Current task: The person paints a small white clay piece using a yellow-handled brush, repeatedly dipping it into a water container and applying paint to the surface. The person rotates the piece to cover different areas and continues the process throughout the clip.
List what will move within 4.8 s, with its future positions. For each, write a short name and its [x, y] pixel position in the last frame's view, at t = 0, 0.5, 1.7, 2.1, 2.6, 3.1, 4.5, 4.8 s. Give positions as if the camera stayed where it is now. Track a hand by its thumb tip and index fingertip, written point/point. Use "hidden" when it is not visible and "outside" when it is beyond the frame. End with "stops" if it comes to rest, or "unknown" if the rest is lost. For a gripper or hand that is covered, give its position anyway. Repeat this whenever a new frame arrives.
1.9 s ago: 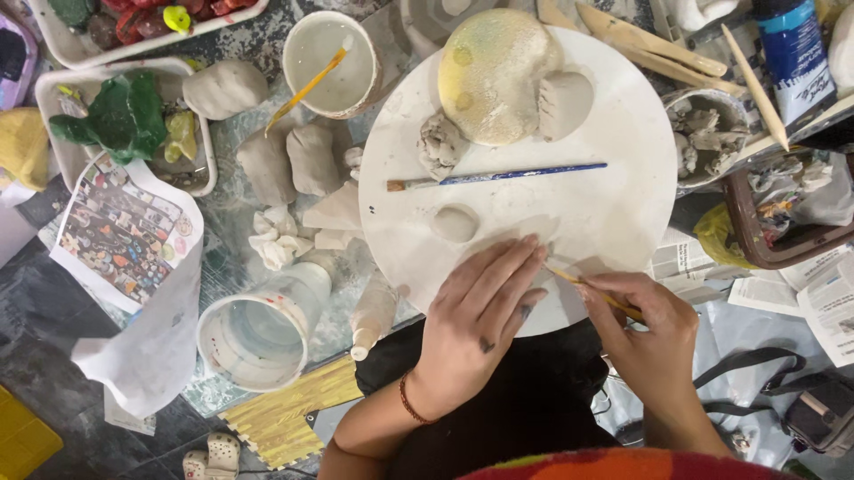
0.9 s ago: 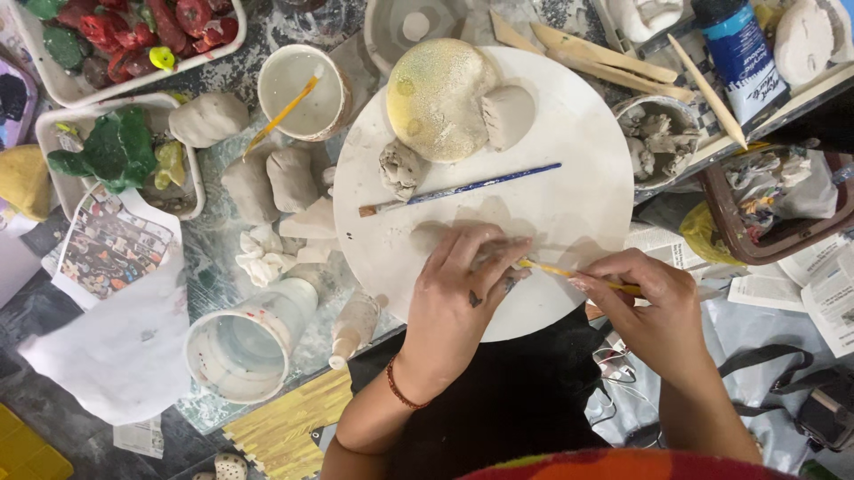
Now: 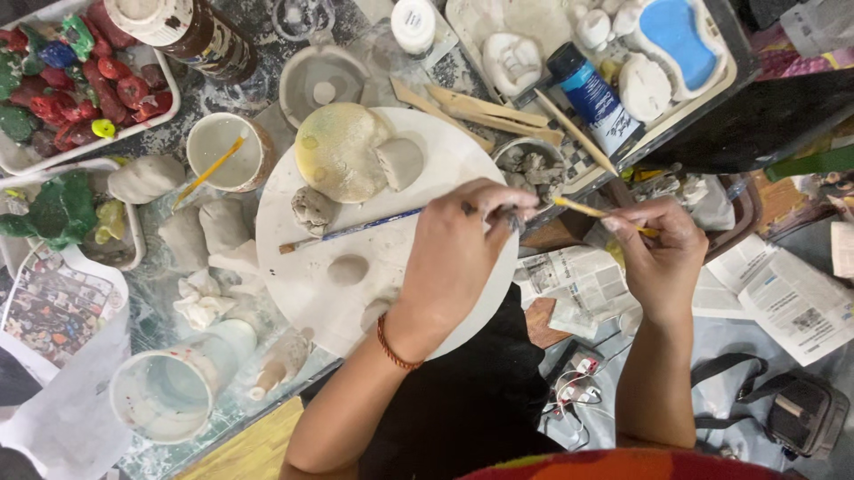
small heart-shaped clay piece: [375, 315] [375, 315] [375, 315] [375, 315] [375, 315] [375, 315] [366, 338] [402, 346]
yellow-handled sculpting tool: [603, 216] [587, 209] [591, 209] [592, 208] [521, 279] [481, 260] [564, 263] [547, 264]
left hand: [513, 220]/[527, 202] [502, 191]/[534, 165] [518, 185]/[544, 156] [463, 210]/[475, 160] [370, 311]/[365, 268] [359, 347]/[347, 287] [369, 332]/[335, 284] [391, 339]/[398, 277]
right hand: [610, 219]/[623, 222] [594, 210]/[607, 212] [600, 215]/[612, 218] [603, 211]/[614, 217] [513, 332]/[527, 303] [418, 308]/[409, 293] [483, 252]/[489, 245] [449, 319]/[451, 293]

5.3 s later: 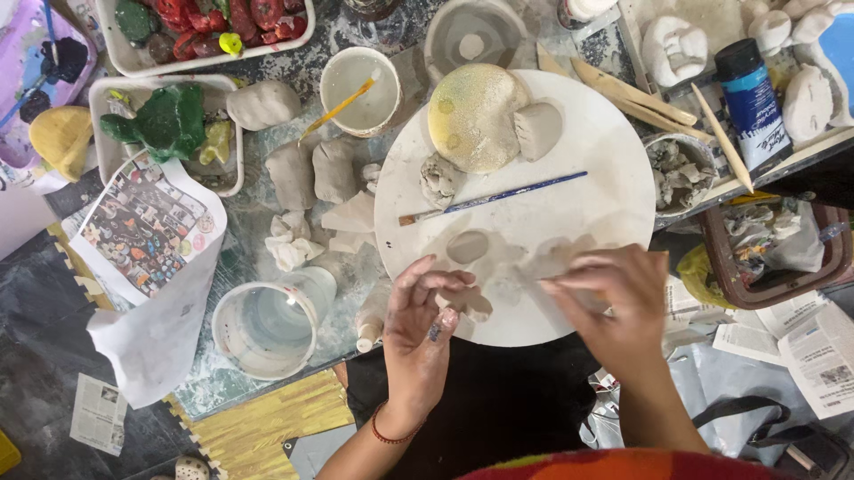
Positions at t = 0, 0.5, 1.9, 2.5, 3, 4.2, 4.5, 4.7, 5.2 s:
small heart-shaped clay piece: [466, 303] [513, 315] [298, 464] outside [292, 460] [286, 438] outside outside outside
yellow-handled sculpting tool: [630, 272] [598, 268] outside stops
blue-handled paintbrush: [494, 197] [494, 197] [494, 197] [494, 197] [446, 247] [385, 357] outside outside outside
left hand: [458, 313]/[433, 258] [505, 317]/[502, 290] outside/[220, 458] outside/[241, 477] outside/[256, 444] [298, 455]/[274, 441] outside outside outside
right hand: [544, 284]/[566, 273] [510, 341]/[524, 291] [407, 422]/[407, 360] [492, 307]/[482, 302] [470, 268]/[477, 262] [401, 397]/[410, 384] outside outside outside

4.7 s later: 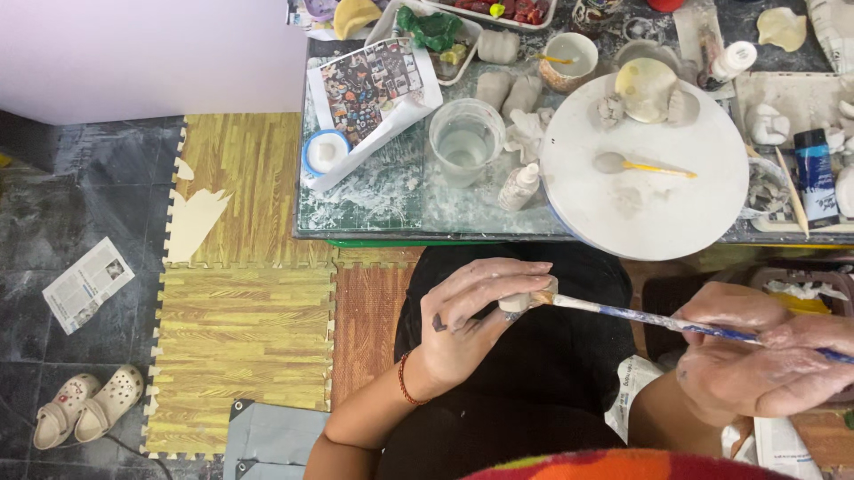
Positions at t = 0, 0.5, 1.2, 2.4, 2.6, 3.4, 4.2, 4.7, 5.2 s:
small heart-shaped clay piece: [526, 297] [543, 313] [553, 296] [552, 295] [549, 290] [551, 289] [560, 292] stops
blue-handled paintbrush: [694, 327] [705, 355] [726, 370] [623, 381] [615, 388] [581, 392] [681, 386] [694, 380] [730, 361]
left hand: [534, 307]/[544, 278] [547, 321]/[559, 291] [558, 311]/[566, 283] [555, 302]/[565, 279] [553, 296]/[559, 270] [558, 294]/[559, 280] [562, 299]/[554, 291] [562, 307]/[562, 267] [557, 306]/[565, 269]
right hand: [763, 351]/[774, 326] [749, 374]/[768, 357] [735, 393]/[764, 385] [643, 408]/[648, 399] [651, 415]/[652, 403] [607, 418]/[613, 400] [742, 418]/[718, 432] [714, 412]/[750, 388] [831, 433]/[763, 377]

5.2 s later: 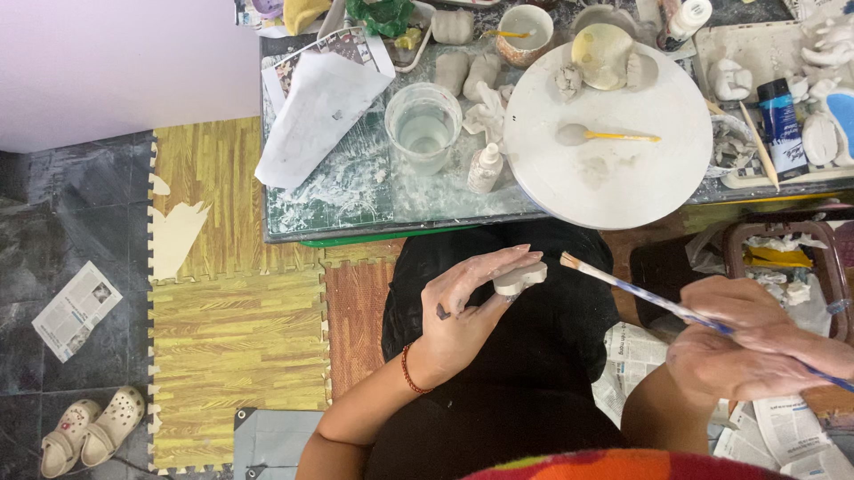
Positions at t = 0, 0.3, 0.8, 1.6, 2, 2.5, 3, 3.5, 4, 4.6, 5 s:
small heart-shaped clay piece: [520, 277] [523, 278] [528, 267] [538, 276] [538, 270] [546, 275] [545, 277] [529, 271] [469, 228] [476, 262] [499, 285]
blue-handled paintbrush: [701, 319] [698, 309] [708, 316] [676, 388] [692, 383] [706, 346] [722, 278] [672, 174] [468, 109] [632, 260] [652, 305]
left hand: [522, 286]/[523, 248] [531, 288]/[528, 247] [539, 286]/[540, 248] [538, 285]/[542, 231] [537, 277]/[541, 224] [538, 274]/[556, 245] [533, 277]/[556, 252] [520, 269]/[540, 258] [462, 226]/[476, 214] [479, 272]/[457, 255] [493, 296]/[474, 287]
right hand: [801, 377]/[733, 330] [707, 304]/[777, 352] [691, 348]/[804, 326] [732, 426]/[787, 432] [751, 423]/[840, 454] [690, 347]/[706, 355] [762, 289]/[746, 262] [709, 149]/[689, 161] [469, 106]/[470, 107] [707, 259]/[682, 242] [715, 287]/[739, 332]

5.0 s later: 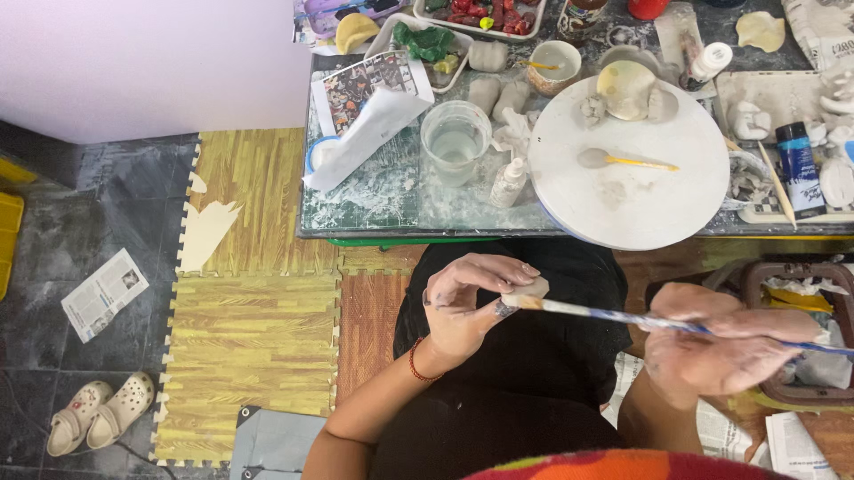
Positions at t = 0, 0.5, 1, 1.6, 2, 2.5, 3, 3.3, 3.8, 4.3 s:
small heart-shaped clay piece: [527, 291] [533, 299] [542, 302] [543, 306] [544, 290] [547, 271] [545, 272] [555, 265] [551, 261] [543, 252]
blue-handled paintbrush: [674, 324] [704, 312] [710, 320] [715, 347] [716, 325] [670, 377] [633, 372] [632, 369] [627, 371] [646, 380]
left hand: [520, 301]/[504, 289] [525, 309]/[507, 300] [532, 312]/[522, 309] [534, 311]/[520, 302] [539, 304]/[519, 270] [539, 293]/[509, 223] [542, 291]/[544, 250] [527, 274]/[550, 236] [498, 255]/[542, 232] [490, 253]/[530, 224]
right hand: [736, 312]/[759, 352] [702, 294]/[768, 315] [765, 362]/[785, 317] [736, 354]/[815, 395] [746, 336]/[804, 328] [654, 380]/[653, 350] [647, 380]/[663, 382] [645, 391]/[654, 385] [630, 369]/[642, 368] [654, 380]/[670, 382]

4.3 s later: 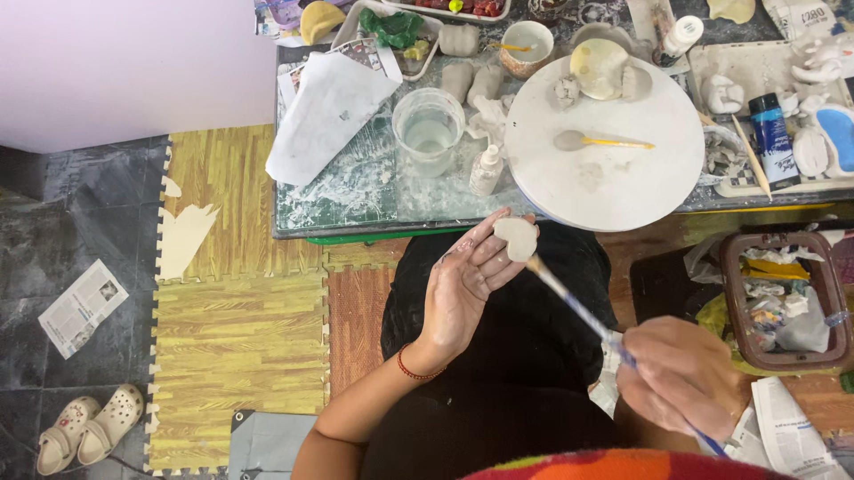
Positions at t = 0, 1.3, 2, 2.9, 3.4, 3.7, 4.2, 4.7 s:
small heart-shaped clay piece: [516, 237] [510, 232] [514, 236] [518, 241] [520, 246] [525, 249] [530, 251] [537, 251]
blue-handled paintbrush: [624, 355] [628, 353] [672, 310] [666, 294] [697, 285] [700, 273] [699, 267] [664, 280]
left hand: [464, 243]/[502, 210] [455, 240]/[495, 205] [459, 242]/[500, 209] [464, 247]/[503, 213] [468, 249]/[508, 217] [474, 249]/[513, 219] [479, 250]/[520, 222] [503, 266]/[526, 227]
right hand: [632, 354]/[646, 355] [632, 353]/[650, 352] [733, 351]/[703, 315] [712, 315]/[688, 292] [750, 300]/[726, 275] [758, 280]/[725, 254] [770, 281]/[724, 260] [734, 310]/[700, 282]

